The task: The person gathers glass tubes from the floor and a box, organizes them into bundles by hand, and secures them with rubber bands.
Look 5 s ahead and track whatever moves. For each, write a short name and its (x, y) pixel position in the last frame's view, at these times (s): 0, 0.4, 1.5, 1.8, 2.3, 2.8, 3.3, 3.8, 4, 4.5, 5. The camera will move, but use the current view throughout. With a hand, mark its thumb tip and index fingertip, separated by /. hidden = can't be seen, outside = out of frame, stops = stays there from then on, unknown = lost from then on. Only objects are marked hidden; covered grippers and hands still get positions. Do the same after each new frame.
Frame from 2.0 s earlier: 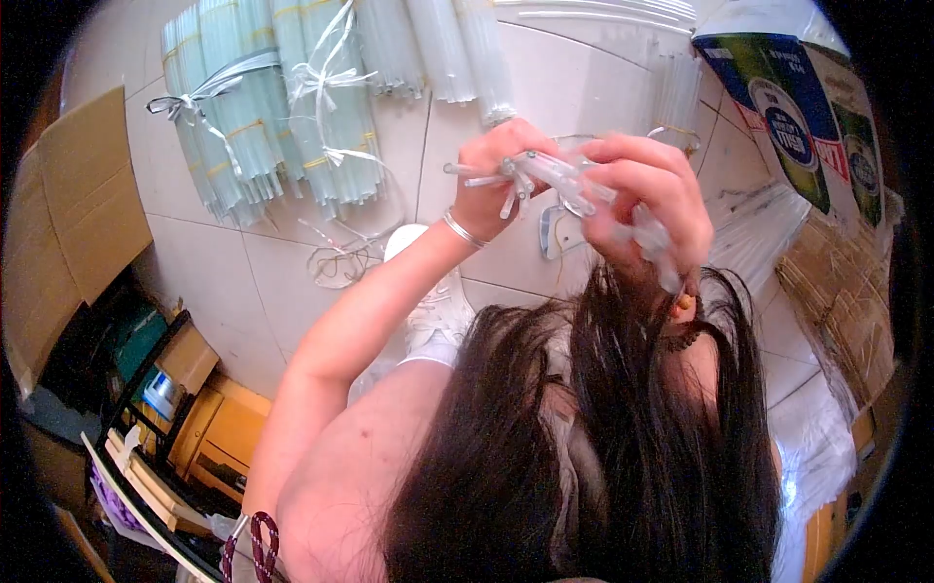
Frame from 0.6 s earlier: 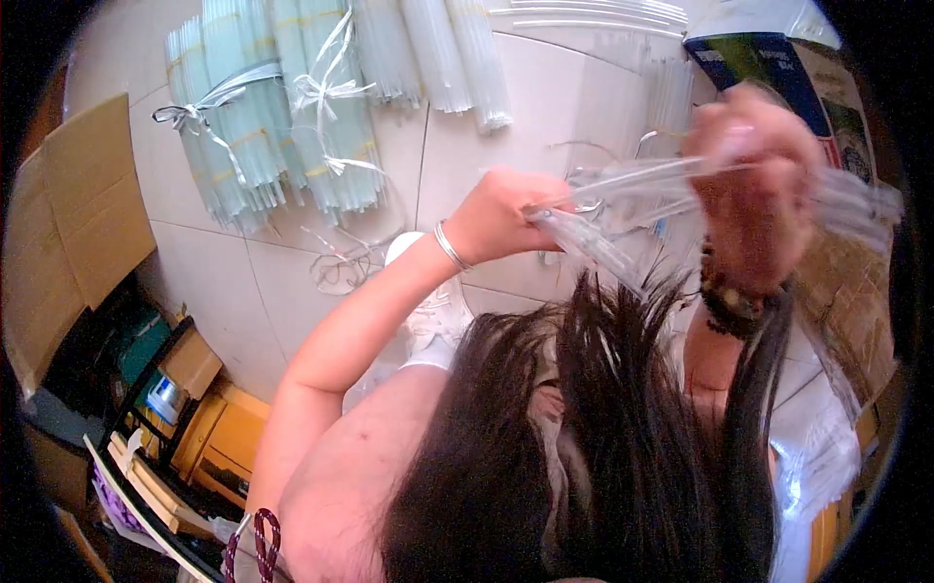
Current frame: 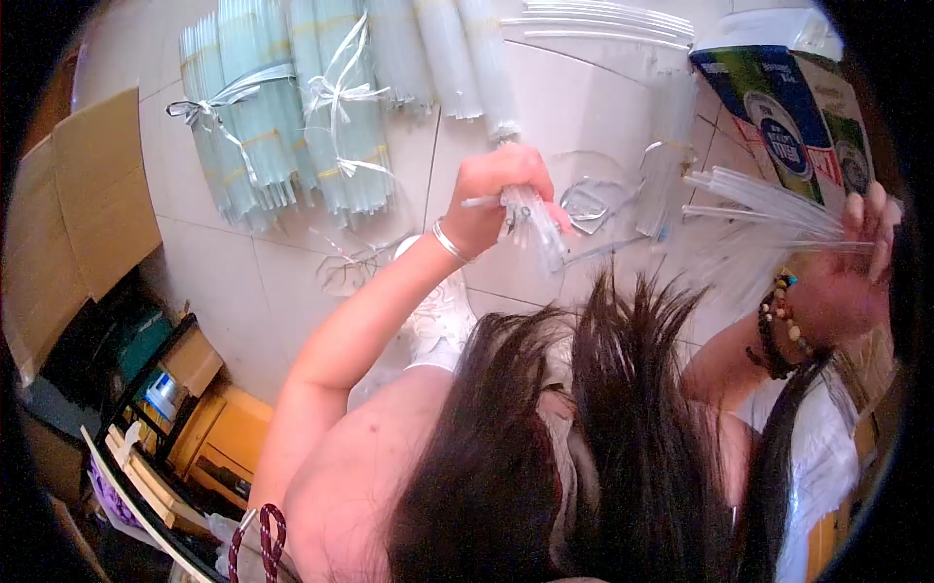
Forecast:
small bunch of clear glass tubes: (525, 208) (535, 194) (451, 115) (479, 105) (630, 166) (748, 264) (595, 261) (526, 269) (533, 280) (563, 287) (563, 287)
handful of whitish glass tubes: (795, 211) (772, 204) outside (605, 1) (643, 20) stops
left hand: (565, 222)/(537, 199) (558, 192)/(540, 181) (491, 122)/(486, 134) (521, 112)/(517, 131) (650, 191)/(631, 191) (641, 222)/(646, 201) (602, 278)/(593, 260) (504, 272)/(518, 255) (504, 277)/(519, 259) (598, 224)/(601, 197) (678, 208)/(657, 148)
right hand: (886, 236)/(888, 210) (879, 195)/(851, 179) (539, 0)/outside (546, 0)/outside (612, 242)/(637, 146) (711, 282)/(708, 275) (584, 277)/(591, 253) (540, 277)/(543, 273) (565, 268)/(574, 259) (680, 158)/(711, 133) (690, 135)/(704, 131)

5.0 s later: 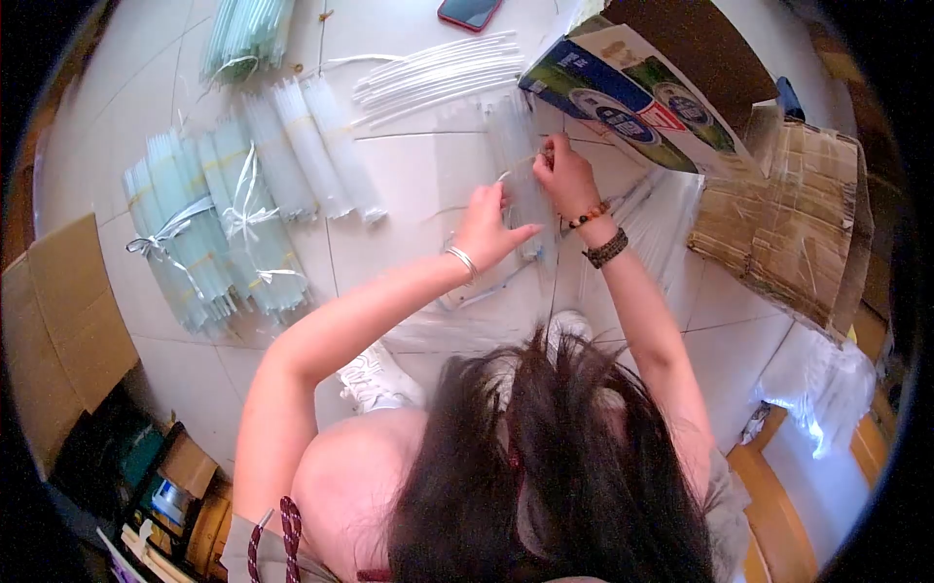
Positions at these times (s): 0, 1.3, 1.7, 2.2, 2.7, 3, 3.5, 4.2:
thick rubber-banded bundle of clear glass tubes: (518, 172) (522, 193) (496, 196) (491, 188) (473, 219) (490, 194) (504, 198) (523, 154)
left hand: (535, 228)/(503, 183) (516, 231)/(489, 211) (477, 198)/(434, 166) (471, 199)/(442, 152) (459, 213)/(441, 166) (452, 188)/(431, 148) (503, 209)/(472, 190) (522, 245)/(499, 161)
right hand: (533, 158)/(546, 148) (516, 157)/(566, 147) (503, 198)/(546, 173) (499, 191)/(545, 151) (421, 154)/(422, 103) (530, 174)/(552, 148) (503, 187)/(536, 185) (496, 185)/(507, 161)

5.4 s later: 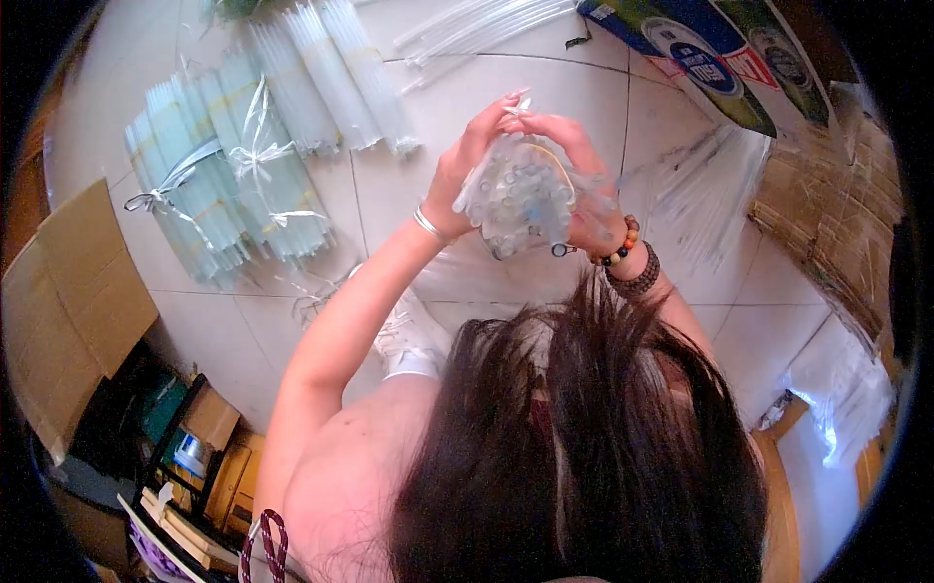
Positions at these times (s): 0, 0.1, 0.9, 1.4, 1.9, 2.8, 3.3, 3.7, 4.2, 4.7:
thick rubber-banded bundle of clear glass tubes: (522, 189) (525, 191) (476, 195) (503, 178) (516, 188) (519, 191) (516, 187) (516, 199) (523, 203) (494, 189)
few loose clear glass tubes: (595, 201) (598, 205) (582, 218) (610, 215) (621, 209) (619, 204) (729, 196) (706, 178) hidden hidden
single clear glass tube: hidden hidden hidden hidden hidden hidden hidden hidden (577, 149) (618, 175)
left hand: (532, 175)/(507, 98) (535, 173)/(511, 96) (517, 200)/(491, 127) (523, 187)/(520, 131) (521, 188)/(520, 142) (531, 202)/(527, 138) (532, 184)/(533, 131) (530, 191)/(521, 135) (534, 192)/(528, 132) (519, 179)/(511, 131)
right hand: (509, 208)/(521, 125) (511, 209)/(520, 128) (521, 222)/(513, 133) (563, 196)/(541, 122) (588, 213)/(534, 126) (582, 199)/(545, 143) (797, 215)/(774, 157) (702, 163)/(702, 172) (597, 154)/(597, 134) (588, 164)/(571, 152)

